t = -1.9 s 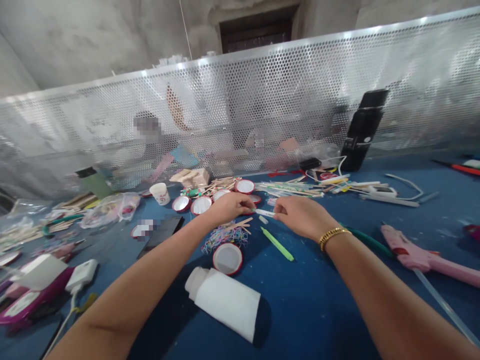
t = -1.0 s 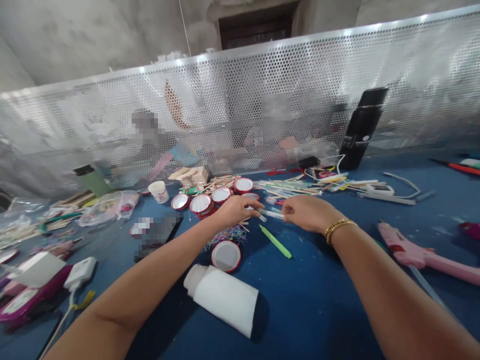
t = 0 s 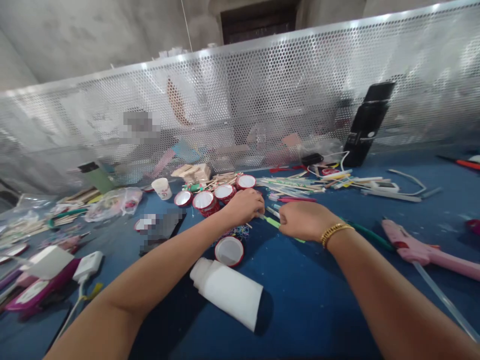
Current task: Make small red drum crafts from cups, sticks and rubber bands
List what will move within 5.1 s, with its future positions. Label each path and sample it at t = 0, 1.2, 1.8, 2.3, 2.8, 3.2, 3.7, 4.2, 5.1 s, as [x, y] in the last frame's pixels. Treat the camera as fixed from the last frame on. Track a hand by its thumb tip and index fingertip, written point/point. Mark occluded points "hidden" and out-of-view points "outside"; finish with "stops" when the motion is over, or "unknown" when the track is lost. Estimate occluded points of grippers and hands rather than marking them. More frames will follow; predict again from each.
white marker pen: [275, 213] hidden [291, 219] stops
lime green marker pen: [283, 229] [269, 220] [281, 230] stops
red marker pen: [296, 200] [296, 200] [296, 200] [296, 200] [287, 206] [283, 203] [285, 207] [288, 223] [288, 223]
left hand: [261, 216]/[263, 215] [255, 218]/[258, 217] [283, 227]/[288, 210] [269, 195]/[272, 195] [269, 203]/[271, 202] [268, 200]/[270, 199] [270, 192]/[274, 194] [277, 198]/[279, 195] [268, 202]/[271, 200]
right hand: [286, 227]/[285, 227] [274, 221]/[276, 222] [311, 164]/[309, 167] [307, 192]/[302, 195] [294, 200]/[291, 202] [291, 204]/[288, 202] [296, 209]/[294, 211] [303, 197]/[298, 197] [305, 196]/[299, 200]

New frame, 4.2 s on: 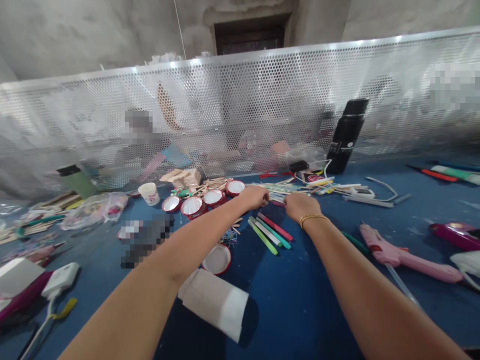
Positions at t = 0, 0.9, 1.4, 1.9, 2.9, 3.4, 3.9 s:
pink marker pen: [276, 203] [274, 207] [271, 210] [270, 218] [275, 227] [277, 232] [277, 232]
left hand: [266, 204]/[268, 201] [257, 208]/[259, 206] [258, 208]/[261, 208] [258, 210]/[266, 206] [209, 230]/[215, 222] [226, 241]/[231, 226] [225, 241]/[230, 228]
right hand: [289, 203]/[285, 204] [291, 203]/[286, 206] [281, 207]/[280, 211] [276, 220]/[281, 220] [238, 224]/[239, 228] [269, 205]/[269, 203] [239, 229]/[241, 233]

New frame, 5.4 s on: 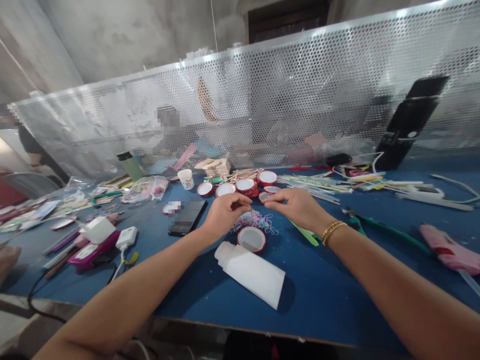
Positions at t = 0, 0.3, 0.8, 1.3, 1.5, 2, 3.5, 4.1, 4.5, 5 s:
white plastic bottle: [251, 273] [251, 273] [251, 273] [254, 276] [248, 278] [241, 290] stops
red-rimmed white drum piece: [251, 239] [251, 239] [251, 239] [251, 239] [251, 239] [252, 251] [243, 253] [241, 248] [249, 233] [253, 226]
small rubber band: [257, 203] [258, 207] [260, 209] hidden hidden hidden [246, 227] hidden hidden hidden
left hand: [250, 208]/[251, 204] [252, 210]/[255, 206] [254, 214]/[254, 212] [251, 294]/[258, 266] [255, 297]/[252, 267] [258, 277]/[249, 281] [246, 223]/[246, 223] [241, 234]/[243, 236] [243, 218]/[244, 219] [247, 218]/[249, 220]
right hand: [266, 205]/[260, 203] [264, 208]/[260, 209] [267, 210]/[265, 211] [274, 203]/[276, 202] [273, 206]/[273, 205] [254, 225]/[245, 218] [249, 233]/[253, 236] [258, 214]/[257, 217] [252, 223]/[253, 224] [256, 216]/[257, 218]

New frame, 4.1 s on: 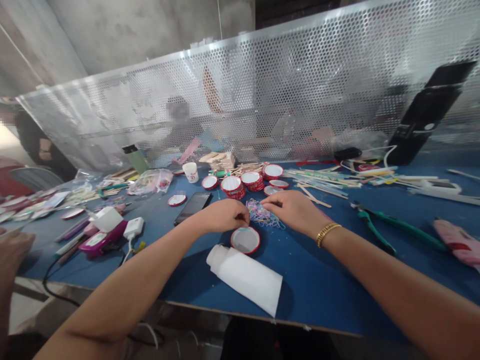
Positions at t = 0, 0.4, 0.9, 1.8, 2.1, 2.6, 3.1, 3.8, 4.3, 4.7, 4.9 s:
red-rimmed white drum piece: [245, 239] [254, 224] [258, 218] [262, 209] [259, 216] [234, 192] [237, 194] [242, 201] [239, 198] [244, 203] [245, 203]
left hand: [246, 225]/[247, 228] [248, 209]/[249, 210] [252, 210]/[254, 212] [254, 203]/[257, 205] [256, 203]/[257, 204] [230, 182]/[231, 177] [232, 184]/[237, 178] [235, 198]/[246, 199] [234, 196]/[244, 197] [239, 200]/[248, 199] [242, 200]/[249, 200]
right hand: [263, 206]/[261, 209] [257, 215]/[257, 216] [261, 208]/[261, 210] [260, 196]/[256, 205] [259, 200]/[254, 203] [248, 218]/[248, 218] [244, 220]/[247, 222] [257, 202]/[259, 207] [264, 217]/[264, 219] [264, 221]/[261, 225] [261, 216]/[259, 218]

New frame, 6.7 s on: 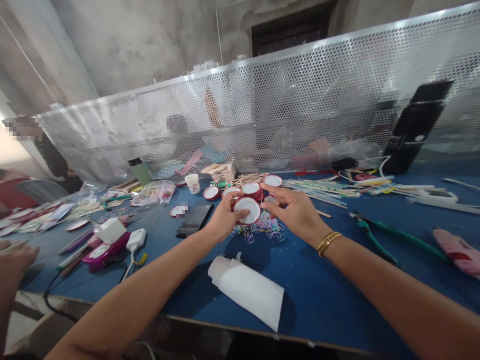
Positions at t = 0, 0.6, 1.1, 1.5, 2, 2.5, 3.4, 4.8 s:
red-rimmed white drum piece: [247, 211] [249, 216] [250, 219] [250, 216] [246, 206] [243, 203] [250, 221] [248, 220]
left hand: [252, 211]/[245, 198] [251, 212]/[249, 211] [254, 216]/[251, 213] [253, 212]/[250, 210] [244, 203]/[243, 203] [241, 201]/[244, 198] [254, 211]/[251, 214] [252, 207]/[246, 211]
right hand: [262, 204]/[259, 186] [254, 230]/[251, 200] [253, 233]/[251, 207] [252, 230]/[251, 203] [260, 211]/[260, 182] [262, 208]/[266, 180] [252, 231]/[250, 208] [250, 235]/[247, 206]

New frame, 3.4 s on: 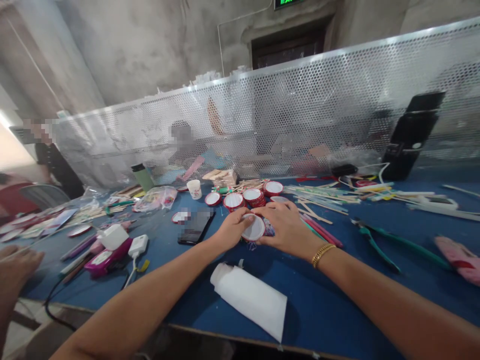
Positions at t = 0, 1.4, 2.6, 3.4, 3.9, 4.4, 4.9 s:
red-rimmed white drum piece: [253, 227] [251, 227] [250, 225] [246, 218] [250, 221] [254, 227] [250, 231]
left hand: [257, 217]/[254, 220] [255, 213]/[249, 217] [253, 212]/[248, 214] [247, 206]/[242, 207] [251, 207]/[249, 209] [255, 215]/[257, 215] [249, 206]/[255, 217]
right hand: [255, 237]/[252, 214] [253, 241]/[249, 212] [250, 240]/[249, 210] [253, 229]/[256, 230] [259, 219]/[263, 217] [262, 212]/[263, 218] [258, 222]/[266, 230]

